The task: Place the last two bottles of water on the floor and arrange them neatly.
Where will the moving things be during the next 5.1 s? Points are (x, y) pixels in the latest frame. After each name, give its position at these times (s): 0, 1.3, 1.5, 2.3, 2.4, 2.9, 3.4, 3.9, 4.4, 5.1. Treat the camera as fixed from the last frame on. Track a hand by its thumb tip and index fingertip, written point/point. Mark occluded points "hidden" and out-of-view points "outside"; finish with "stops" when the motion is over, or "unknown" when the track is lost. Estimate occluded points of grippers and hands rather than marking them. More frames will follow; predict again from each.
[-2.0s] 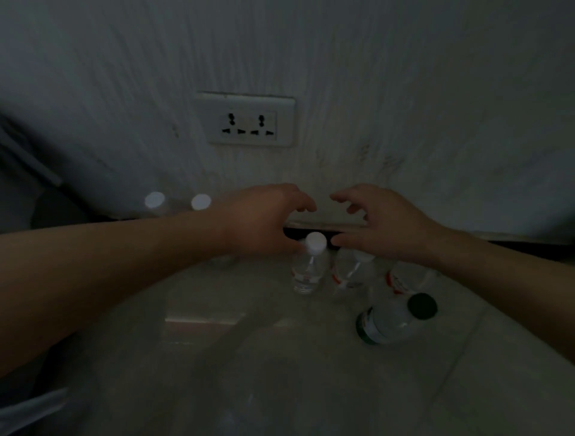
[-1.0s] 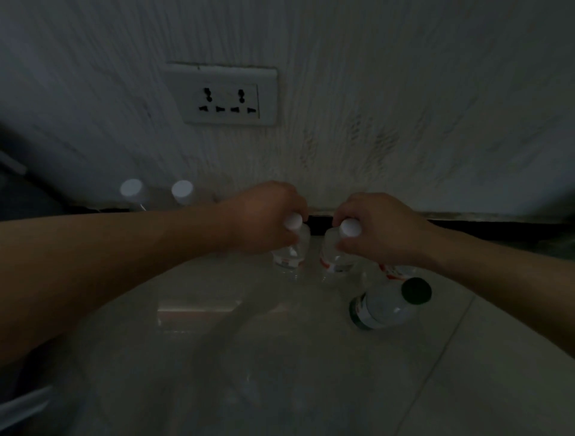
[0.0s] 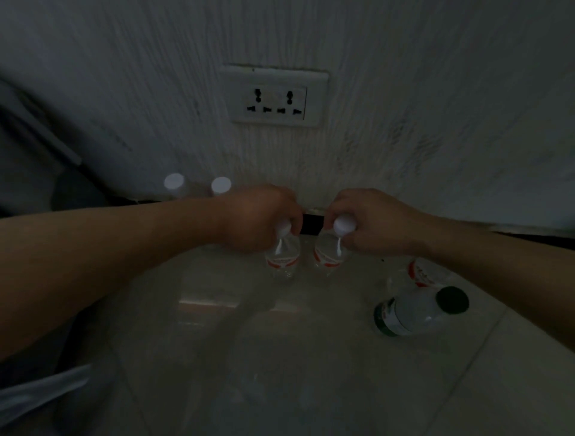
clear water bottle with white cap and red label: (283, 250) (280, 245) (280, 247) (282, 248) (280, 247) (272, 243) (279, 250) (279, 248) (273, 227) (260, 220)
clear water bottle with white cap and red label: (332, 245) (326, 245) (325, 245) (327, 245) (326, 244) (327, 241) (326, 244) (325, 241) (316, 226) (295, 220)
left hand: (270, 237)/(294, 232) (278, 232)/(294, 218) (277, 236)/(295, 221) (302, 221)/(281, 213) (297, 221)/(282, 213) (277, 225)/(284, 211) (279, 241)/(292, 223) (286, 238)/(291, 218) (278, 213)/(283, 195) (266, 202)/(271, 187)
right hand: (343, 238)/(328, 229) (336, 239)/(324, 230) (338, 235)/(322, 225) (322, 227)/(332, 214) (323, 227)/(328, 209) (334, 225)/(320, 211) (335, 228)/(319, 212) (331, 225)/(322, 208) (321, 212)/(309, 192) (299, 204)/(288, 191)

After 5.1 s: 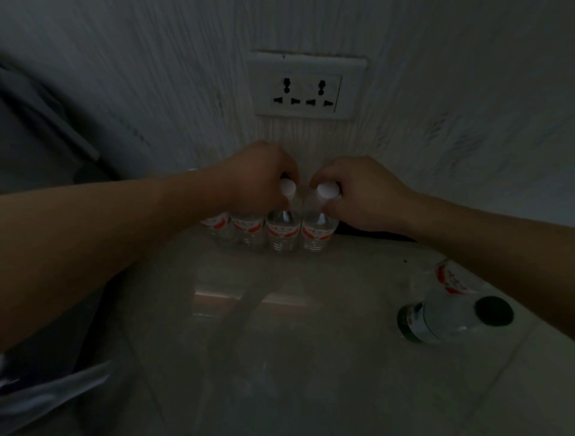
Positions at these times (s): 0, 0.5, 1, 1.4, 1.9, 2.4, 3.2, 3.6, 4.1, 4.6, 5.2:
clear water bottle with white cap and red label: (460, 276) (460, 276) (460, 276) (460, 276) (460, 276) (460, 276) (460, 276) (460, 276) (459, 268) (456, 265) (429, 247)
water bottle with green cap and green label: (450, 319) (450, 319) (450, 319) (450, 319) (450, 319) (450, 319) (450, 319) (450, 319) (450, 319) (451, 320) (456, 306)
left hand: (289, 200)/(294, 184) (288, 199)/(292, 185) (287, 202)/(292, 185) (289, 205)/(297, 182) (298, 204)/(301, 173) (313, 206)/(318, 161) (452, 278)/(471, 229) (474, 261)/(486, 230) (510, 275)/(523, 251) (506, 273)/(518, 251) (467, 240)/(475, 226)
right hand: (324, 203)/(312, 189) (321, 199)/(310, 189) (322, 204)/(311, 188) (319, 209)/(315, 187) (321, 205)/(317, 178) (340, 215)/(345, 175) (470, 249)/(466, 209) (521, 258)/(520, 224) (523, 321)/(517, 280) (485, 330)/(475, 292) (489, 308)/(483, 275)

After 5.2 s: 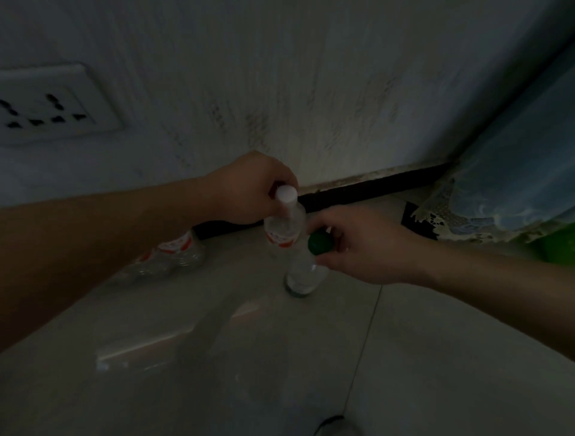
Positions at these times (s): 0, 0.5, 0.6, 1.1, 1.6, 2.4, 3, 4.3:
clear water bottle with white cap and red label: (284, 221) (243, 220) (238, 220) (222, 218) (217, 224) stops
water bottle with green cap and green label: (307, 265) (291, 234) (286, 229) (263, 214) (260, 210) (250, 210) (246, 212) (245, 212)
left hand: (290, 207)/(295, 192) (243, 201)/(245, 189) (238, 200)/(238, 190) (221, 201)/(215, 193) (213, 210)/(220, 182) (206, 200)/(215, 188) (210, 197)/(211, 192) (204, 205)/(209, 184)
right hand: (313, 259)/(304, 233) (291, 222)/(288, 198) (287, 216)/(282, 194) (261, 198)/(258, 177) (261, 199)/(252, 172) (251, 196)/(237, 171) (243, 199)/(231, 175) (240, 200)/(233, 176)

